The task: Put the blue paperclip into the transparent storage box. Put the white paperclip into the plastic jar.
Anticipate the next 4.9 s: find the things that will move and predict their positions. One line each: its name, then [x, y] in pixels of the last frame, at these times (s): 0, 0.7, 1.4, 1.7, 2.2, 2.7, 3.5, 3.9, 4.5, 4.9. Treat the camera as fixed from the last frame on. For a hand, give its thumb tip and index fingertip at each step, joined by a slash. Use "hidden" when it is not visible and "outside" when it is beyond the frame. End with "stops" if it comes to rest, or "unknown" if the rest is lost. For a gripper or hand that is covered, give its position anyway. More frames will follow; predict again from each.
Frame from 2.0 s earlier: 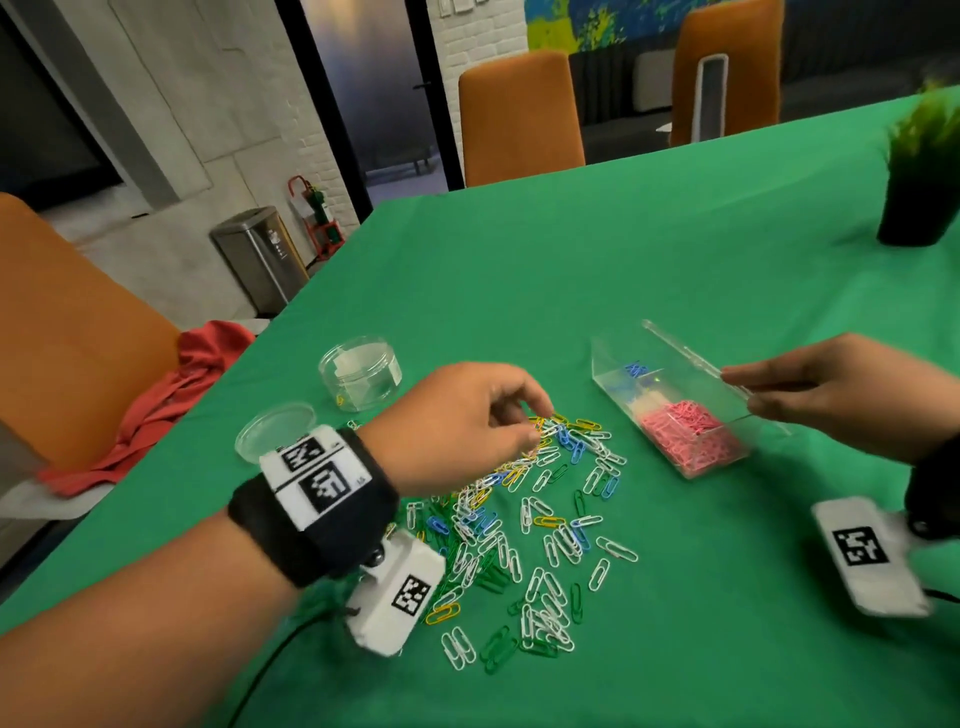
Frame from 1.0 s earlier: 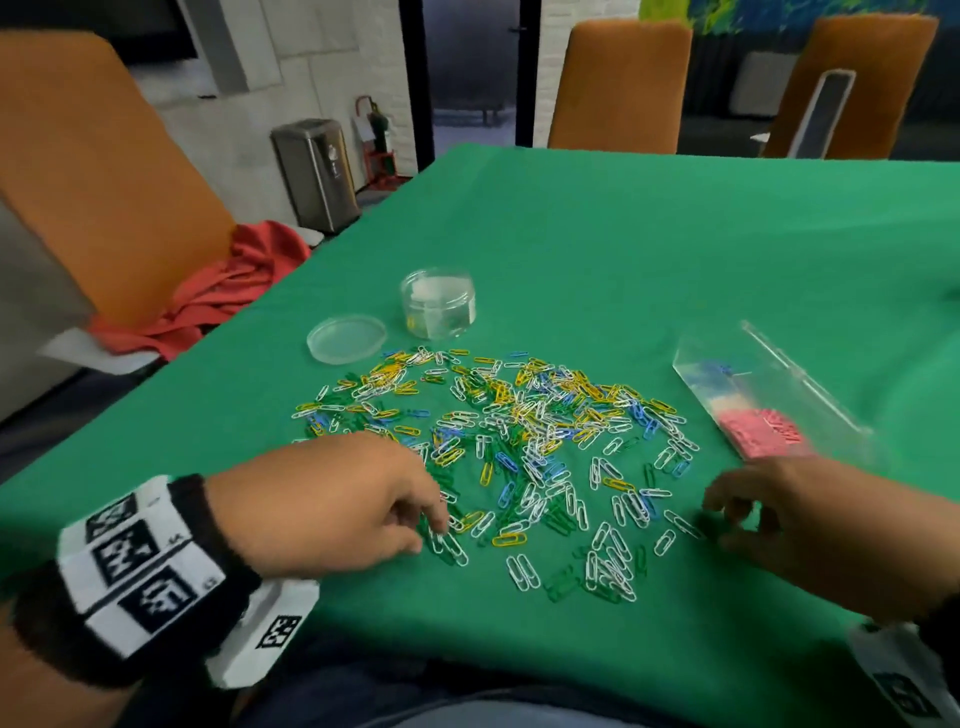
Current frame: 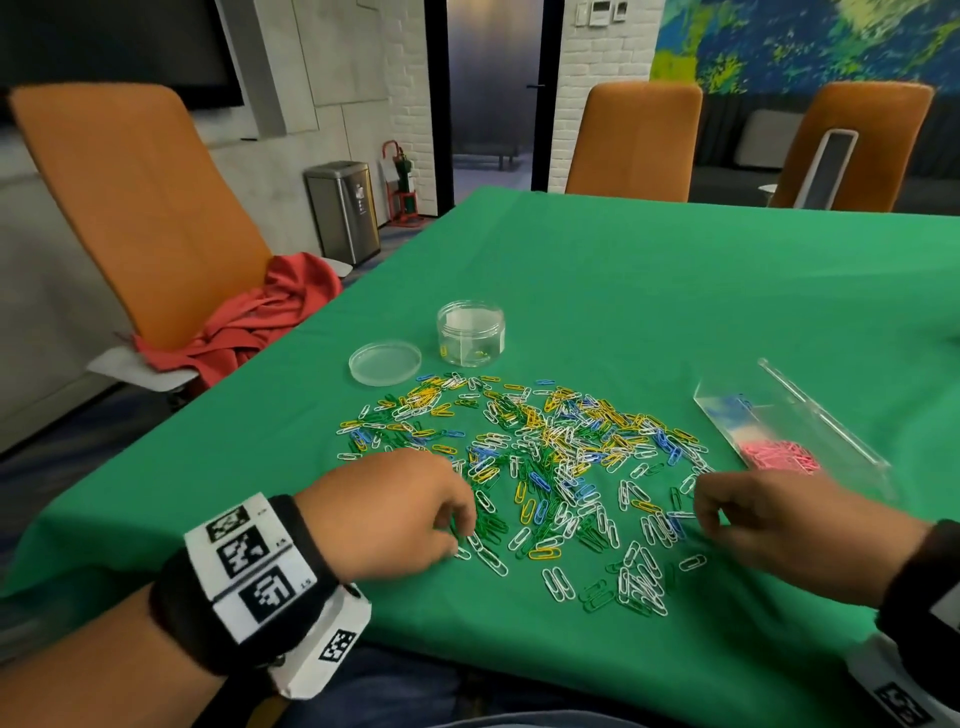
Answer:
round clear plastic jar: [471, 333] [471, 333] [471, 333] [471, 333] [471, 333] [471, 333] [502, 306] [511, 372] [540, 453] [514, 440]
white paperclip: hidden [450, 488] hidden hidden hidden hidden hidden [438, 329] hidden hidden
left hand: [460, 541]/[470, 526] [446, 480]/[468, 484] [469, 552]/[469, 551] [488, 565]/[498, 541] [498, 567]/[504, 532] [458, 466]/[448, 464] unknown
right hand: [710, 539]/[706, 535] [721, 542]/[724, 548] [680, 503]/[654, 498] [549, 561]/[591, 553] [536, 510]/[549, 515] [535, 326]/[528, 331] [547, 321]/[533, 312] [544, 353]/[541, 358] [596, 438]/[584, 428] [597, 418]/[591, 387]

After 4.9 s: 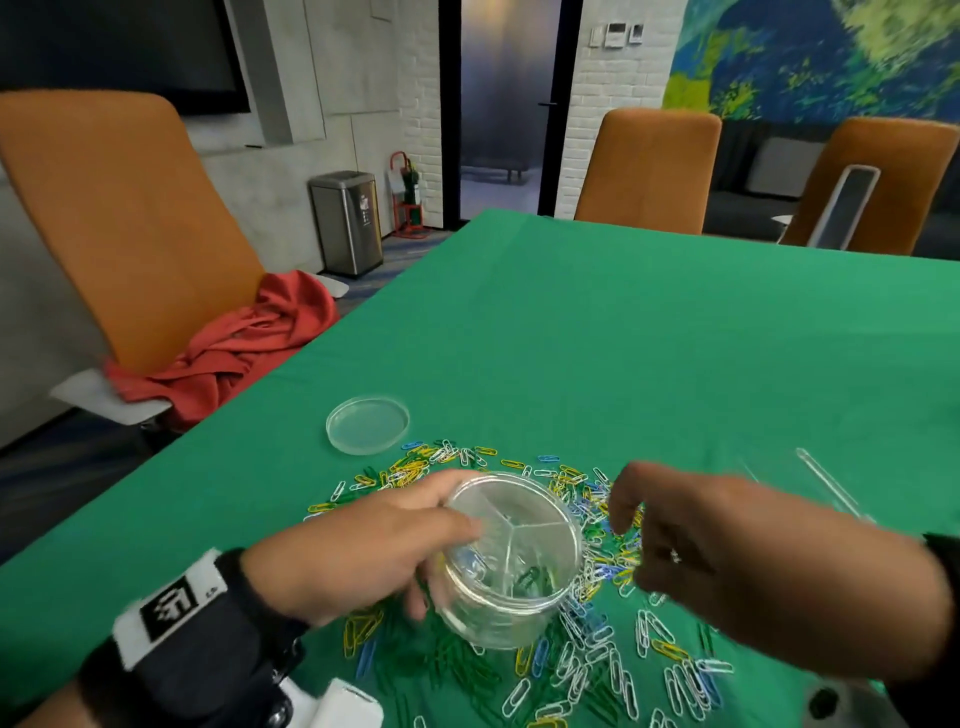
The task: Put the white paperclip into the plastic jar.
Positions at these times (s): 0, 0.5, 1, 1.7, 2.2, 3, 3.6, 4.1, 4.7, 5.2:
round clear plastic jar: [507, 560] [514, 625] [503, 555] [648, 430] stops
left hand: [493, 527]/[518, 486] [512, 564]/[539, 532] [469, 465]/[500, 497] outside outside/[429, 711] outside/[643, 725] outside [636, 643]/[614, 687] outside [612, 607]/[607, 605]
right hand: [614, 570]/[608, 526] [540, 540]/[523, 542] [568, 598]/[561, 571] [601, 514]/[587, 510] [579, 692]/[578, 694] outside/[684, 727] outside/[856, 713] [763, 652]/[800, 705] [748, 701]/[749, 699] [666, 413]/[674, 408]

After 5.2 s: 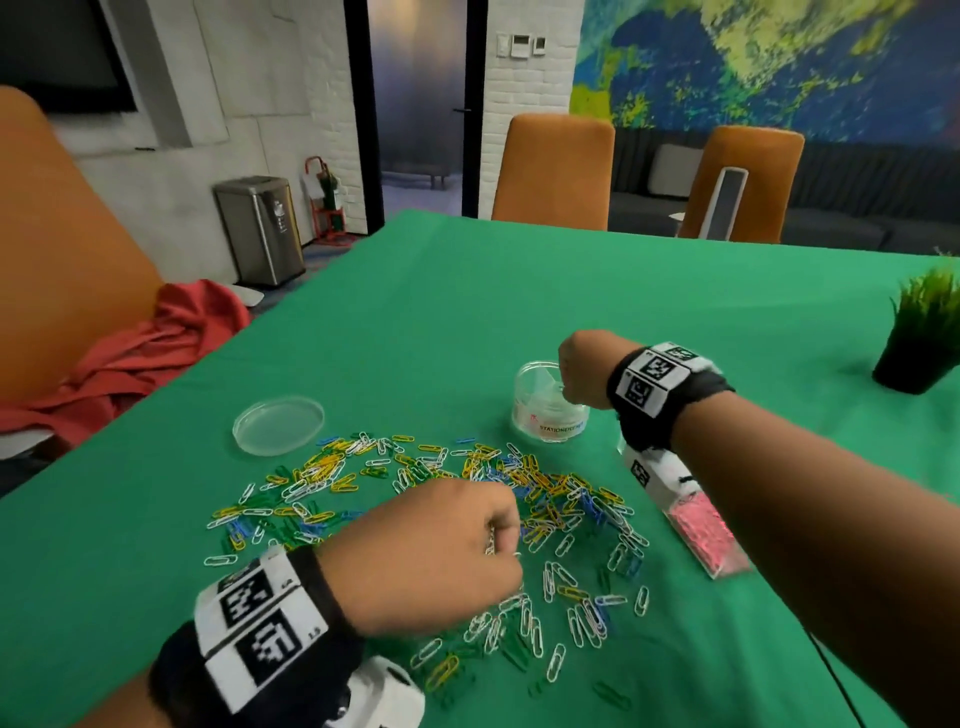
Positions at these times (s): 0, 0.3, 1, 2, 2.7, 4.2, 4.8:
left hand: [510, 557]/[506, 556] [484, 517]/[476, 518] [544, 374]/[563, 386] [554, 584]/[572, 572] [517, 554]/[522, 556] [491, 582]/[468, 590] [397, 606]/[386, 609]
right hand: [566, 386]/[574, 382] [565, 383]/[560, 385] [580, 397]/[589, 397] [653, 590]/[627, 579] [649, 577]/[657, 581] [614, 539]/[585, 534] [580, 625]/[587, 612]

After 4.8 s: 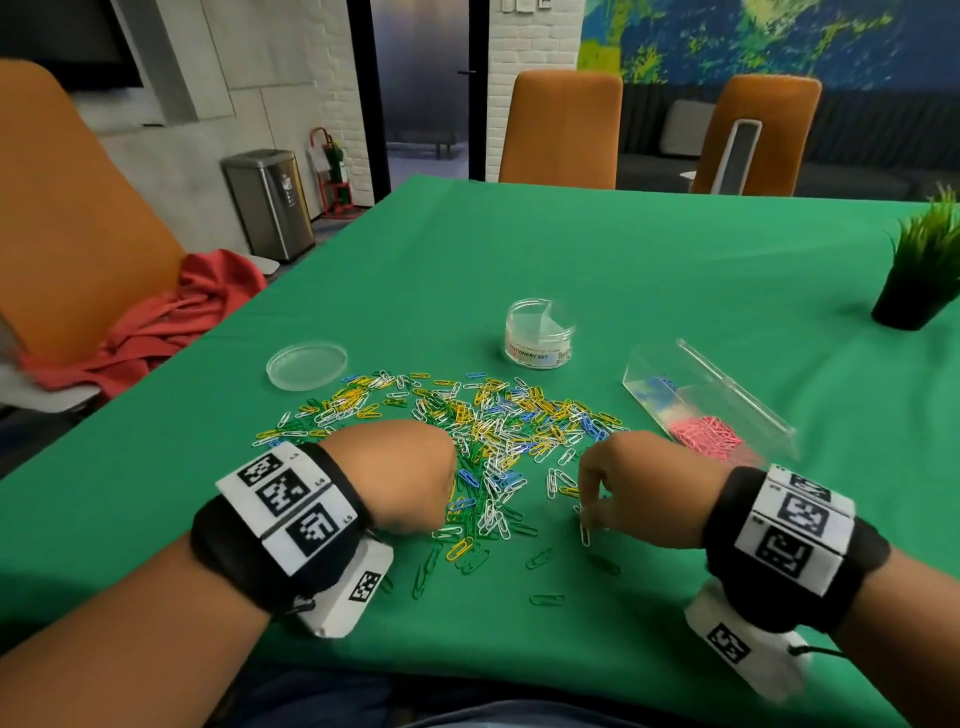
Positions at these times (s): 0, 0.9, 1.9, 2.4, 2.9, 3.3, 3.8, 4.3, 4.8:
small bunch of white paperclips: [585, 531] [652, 433] hidden hidden hidden hidden hidden hidden hidden
left hand: [420, 496]/[411, 501] [437, 480]/[437, 475] [421, 485]/[418, 495] [432, 383]/[421, 391] [429, 377]/[440, 381] [493, 292]/[510, 296] [538, 310]/[559, 318] [518, 349]/[522, 354] [529, 334]/[537, 331]
right hand: [577, 510]/[584, 502] [640, 415]/[646, 417] [577, 526]/[588, 507] [578, 393]/[593, 402] [538, 300]/[540, 312] [577, 295]/[554, 302] [644, 409]/[626, 414] [638, 447]/[648, 440] [641, 439]/[640, 436]

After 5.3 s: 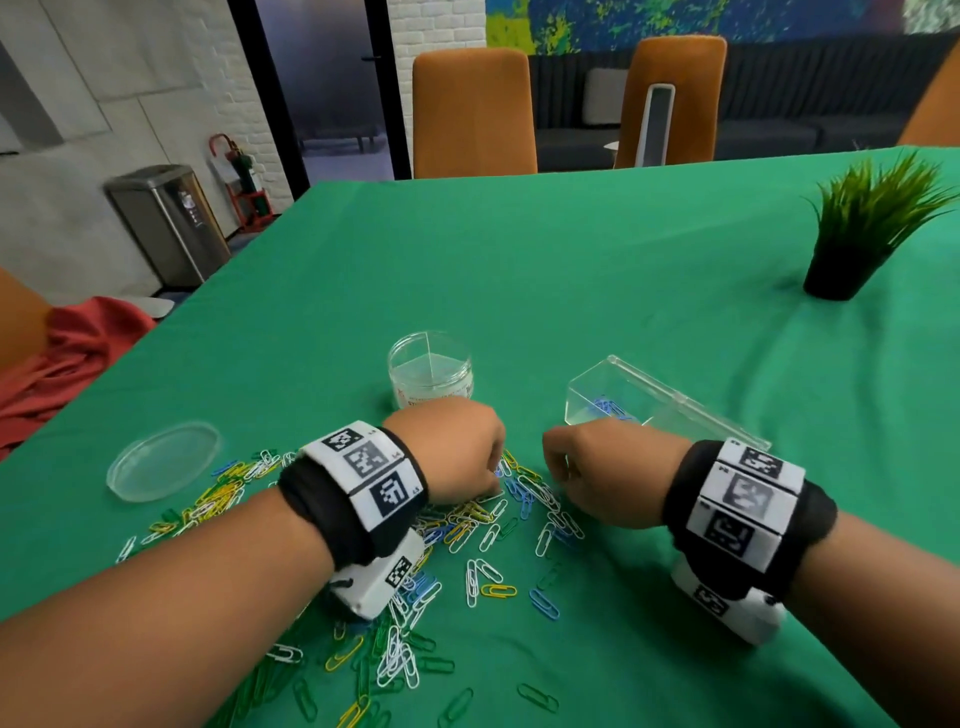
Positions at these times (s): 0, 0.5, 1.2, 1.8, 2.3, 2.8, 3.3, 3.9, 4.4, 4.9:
round clear plastic jar: [430, 369] [430, 369] [430, 369] [430, 369] [430, 369] [430, 369] [430, 369] [430, 369] [430, 369] [439, 389]
left hand: [502, 480]/[490, 472] [442, 466]/[437, 458] [462, 451]/[452, 456] [500, 532]/[473, 518] [432, 467]/[413, 477] [486, 576]/[500, 544] [447, 527]/[436, 522] [413, 353]/[424, 354] [425, 367]/[433, 317] [441, 409]/[439, 352]
right hand: [572, 467]/[559, 471] [565, 468]/[556, 473] [547, 504]/[564, 503] [561, 490]/[580, 496] [583, 481]/[576, 468] [563, 523]/[546, 511] [557, 551]/[554, 528] [577, 550]/[588, 546] [518, 398]/[525, 400] [423, 356]/[418, 360]

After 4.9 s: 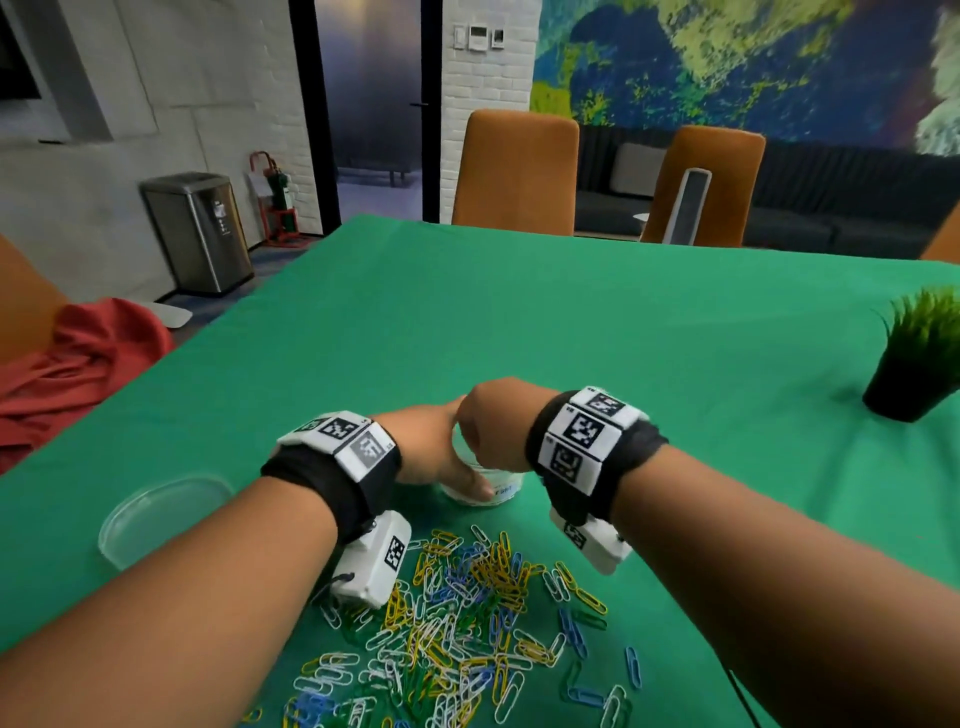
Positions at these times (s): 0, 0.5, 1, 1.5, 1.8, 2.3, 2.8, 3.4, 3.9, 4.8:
round clear plastic jar: [487, 474] [489, 463] [487, 460] [481, 457] [474, 455] [466, 455] [472, 455] [472, 454] [472, 457] [468, 469]
white paperclip: hidden hidden hidden hidden hidden hidden [479, 436] [488, 404] [481, 392] hidden
left hand: [489, 499]/[487, 427] [491, 500]/[480, 410] [491, 498]/[471, 396] [474, 533]/[475, 404] [475, 525]/[474, 395] [483, 518]/[451, 394] [478, 521]/[445, 405] [475, 522]/[445, 408] [472, 525]/[445, 410] [486, 521]/[426, 375]
right hand: [480, 439]/[470, 438] [502, 443]/[480, 426] [507, 437]/[494, 422] [528, 451]/[504, 463] [479, 488]/[470, 483] [466, 485]/[470, 475] [485, 444]/[485, 443] [494, 416]/[494, 418] [486, 406]/[487, 413] [648, 623]/[614, 611]

